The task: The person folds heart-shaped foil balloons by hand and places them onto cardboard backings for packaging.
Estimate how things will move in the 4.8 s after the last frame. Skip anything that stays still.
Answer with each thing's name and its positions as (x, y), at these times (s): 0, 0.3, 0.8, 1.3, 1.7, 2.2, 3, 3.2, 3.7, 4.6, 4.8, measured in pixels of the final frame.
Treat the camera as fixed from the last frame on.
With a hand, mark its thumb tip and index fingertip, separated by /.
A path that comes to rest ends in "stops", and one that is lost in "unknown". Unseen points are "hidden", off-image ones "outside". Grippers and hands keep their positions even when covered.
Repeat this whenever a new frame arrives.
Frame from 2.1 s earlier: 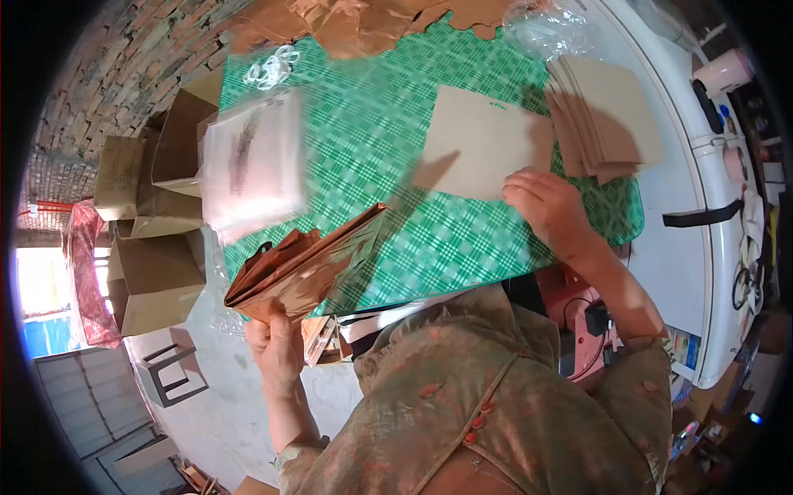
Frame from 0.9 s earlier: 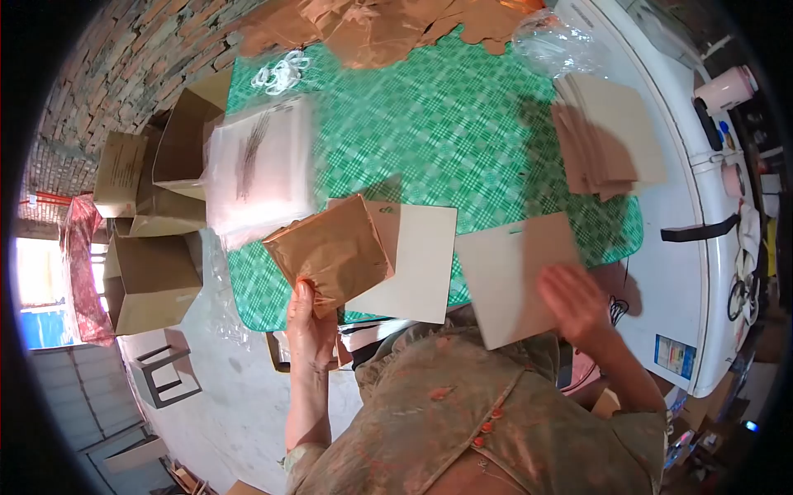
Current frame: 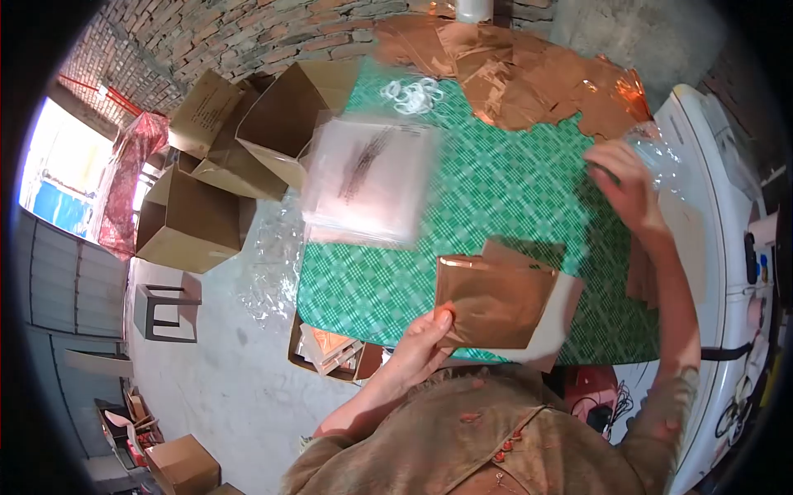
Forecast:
folded rose-gold foil balloon: (493, 302) (462, 315) (438, 310) (425, 308) (409, 303) (496, 328) (524, 320) (518, 317) stops
small white ribbon coil: hidden (422, 96) (439, 92) (570, 231) (518, 302) (540, 317) hidden hidden hidden hidden hidden
left hand: (439, 315)/(462, 308) (406, 323)/(429, 316) (385, 319)/(404, 312) (379, 321)/(392, 312) (362, 325)/(376, 311) (464, 316)/(467, 318) (502, 274)/(503, 276) (502, 268)/(500, 277) (505, 266)/(501, 275) (534, 339)/(546, 303) (536, 339)/(548, 299)
right hand: (597, 174)/(591, 158) (436, 104)/(429, 102) (453, 93)/(449, 93) (587, 225)/(575, 221) (542, 305)/(534, 297) (559, 306)/(556, 284) (564, 285)/(553, 293) (561, 289)/(554, 304) (558, 288)/(560, 289) (561, 285)/(565, 285) (559, 284)/(565, 284)

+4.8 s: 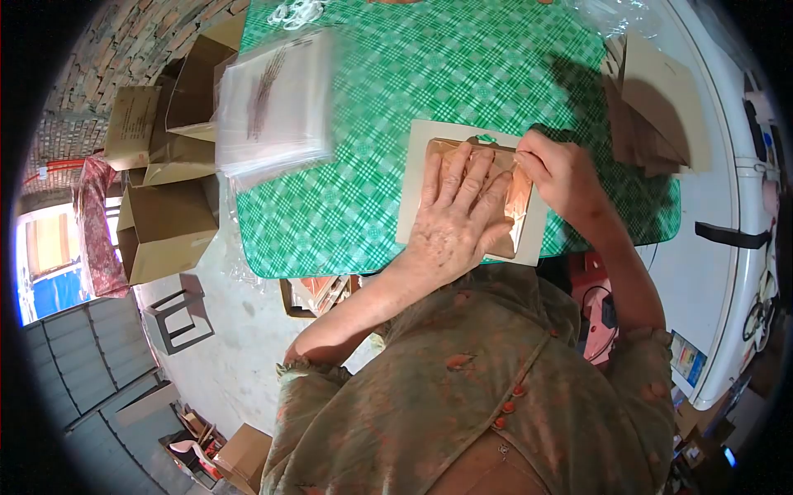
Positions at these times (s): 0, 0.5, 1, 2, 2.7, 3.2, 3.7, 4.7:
folded rose-gold foil balloon: (476, 198) (476, 196) (476, 195) (478, 197) (474, 207) (477, 224) (477, 224) (469, 217)
beige cardboard backing card: (476, 192) (476, 192) (476, 192) (476, 192) (471, 201) (473, 218) (474, 219) (467, 211)
left hand: (506, 228)/(507, 175) (508, 226)/(508, 168) (511, 224)/(510, 169) (499, 199)/(509, 151) (489, 202)/(483, 155) (486, 219)/(475, 172) (487, 220)/(474, 171) (495, 225)/(490, 178)
right hand: (518, 154)/(527, 153) (518, 153)/(525, 152) (531, 172)/(531, 149) (521, 211)/(525, 156) (532, 274)/(535, 231) (510, 283)/(498, 271) (513, 262)/(495, 287) (501, 226)/(504, 176)

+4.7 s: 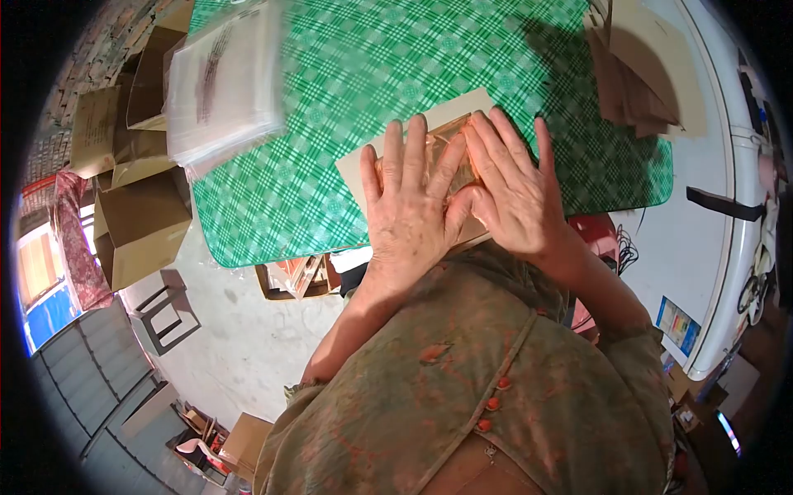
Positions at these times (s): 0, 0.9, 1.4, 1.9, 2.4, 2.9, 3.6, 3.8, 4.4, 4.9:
folded rose-gold foil balloon: (439, 182) (444, 191) (448, 187) (447, 192) (450, 177) (453, 166) (524, 132) (524, 138) (511, 147) (521, 135)
beige cardboard backing card: (436, 176) (439, 185) (446, 184) (447, 187) (448, 172) (453, 160) (528, 127) (529, 135) (512, 144) (521, 132)
clear plastic bag with printed warning: (226, 79) (226, 79) (226, 79) (226, 79) (224, 81) (231, 80) (354, 48) (365, 47) (395, 56) (407, 54)
left hand: (469, 190)/(461, 136) (469, 188)/(457, 135) (464, 189)/(452, 135) (451, 180)/(412, 115) (248, 81)/(230, 84) (236, 83)/(235, 86) (384, 109)/(372, 103) (406, 119)/(392, 112) (425, 110)/(412, 102) (447, 103)/(432, 96)
right hand: (476, 190)/(476, 134) (524, 268)/(518, 234) (483, 253)/(464, 234) (484, 212)/(462, 193) (487, 204)/(474, 168) (495, 191)/(480, 154) (555, 173)/(553, 140) (556, 167)/(546, 139) (545, 166)/(534, 139) (557, 151)/(536, 128)

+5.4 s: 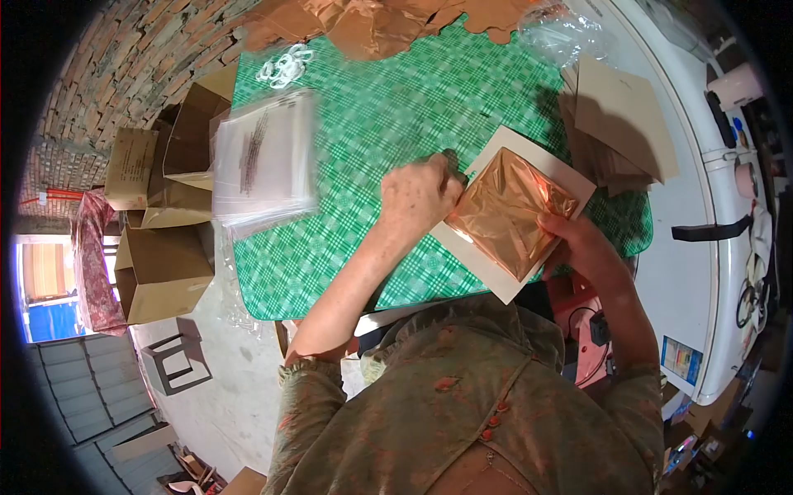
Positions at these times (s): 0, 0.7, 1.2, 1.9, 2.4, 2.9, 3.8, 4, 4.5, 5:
folded rose-gold foil balloon: (511, 213) (510, 208) (500, 216) (461, 187) (394, 182) (393, 202) (404, 209) (410, 218) (434, 273) (443, 322)
beige cardboard backing card: (511, 213) (509, 209) (498, 215) (462, 184) (397, 176) (398, 194) (402, 205) (409, 216) (437, 268) (443, 316)
clear plastic bag with printed warning: (419, 146) (422, 149) (421, 161) (397, 160) (380, 128) (388, 175) (400, 196) (406, 209) (437, 274) (442, 316)
left hand: (451, 179)/(440, 177) (457, 188)/(446, 187) (462, 198)/(453, 185) (365, 187)/(358, 191) (360, 218)/(356, 201) (353, 233)/(353, 216) (364, 232)/(363, 214) (370, 239)/(372, 222) (388, 292)/(387, 268) (395, 344)/(402, 339)
right hand: (544, 212)/(527, 213) (542, 208)/(522, 211) (527, 221)/(510, 208) (499, 198)/(484, 177) (470, 240)/(469, 246) (548, 28)/(550, 20) (480, 222)/(469, 208) (481, 223)/(469, 205) (502, 262)/(487, 253) (503, 306)/(500, 315)

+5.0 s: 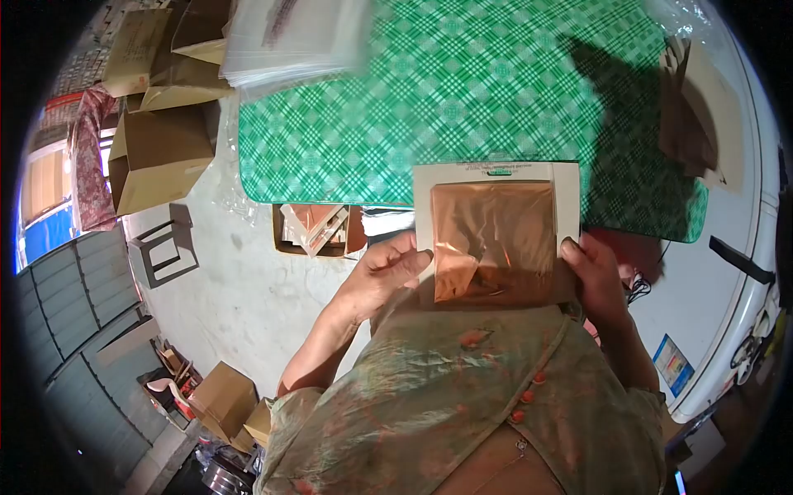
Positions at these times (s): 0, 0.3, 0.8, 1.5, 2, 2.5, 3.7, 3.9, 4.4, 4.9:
folded rose-gold foil balloon: (493, 243) (489, 247) (493, 242) (491, 218) (490, 187) (494, 176) (484, 175) (486, 166) (491, 93) (496, 87)
beige cardboard backing card: (496, 235) (491, 240) (497, 233) (493, 210) (494, 181) (498, 171) (488, 171) (489, 163) (496, 92) (501, 85)
clear plastic bag with printed warning: (496, 235) (491, 240) (497, 233) (493, 213) (494, 184) (498, 174) (488, 173) (488, 168) (496, 105) (498, 97)
left hand: (429, 257)/(437, 251) (428, 271)/(438, 258) (422, 272)/(433, 252) (424, 261)/(425, 246) (415, 230)/(425, 232) (438, 234)/(432, 225) (429, 248)/(435, 244) (425, 234)/(433, 256) (421, 202)/(418, 219) (505, 171)/(524, 132)
right hand: (565, 244)/(557, 253) (558, 248)/(546, 257) (561, 268)/(548, 254) (557, 254)/(544, 242) (559, 235)/(544, 225) (551, 235)/(550, 203) (556, 236)/(541, 241) (556, 228)/(545, 245) (561, 230)/(572, 224) (508, 226)/(513, 191)

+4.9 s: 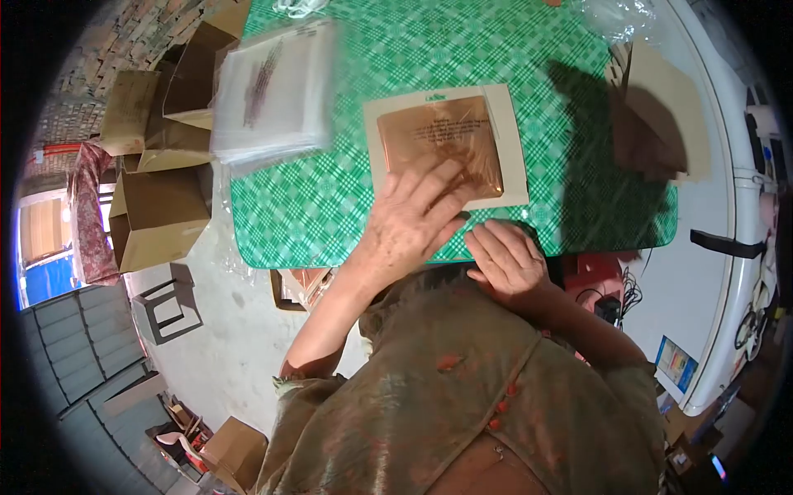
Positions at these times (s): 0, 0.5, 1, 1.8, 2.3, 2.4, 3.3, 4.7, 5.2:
left hand: (459, 223)/(469, 187) (466, 209)/(477, 175) (465, 192)/(480, 158) (475, 204)/(492, 162) (473, 198)/(494, 157) (474, 201)/(497, 156) (482, 201)/(496, 155) stops
right hand: (474, 269)/(472, 238) (477, 258)/(472, 237) (476, 266)/(470, 237) (469, 262)/(472, 222) (473, 261)/(473, 222) (473, 260)/(474, 223) (505, 259)/(508, 239) (538, 227)/(540, 217) (515, 265)/(519, 265)

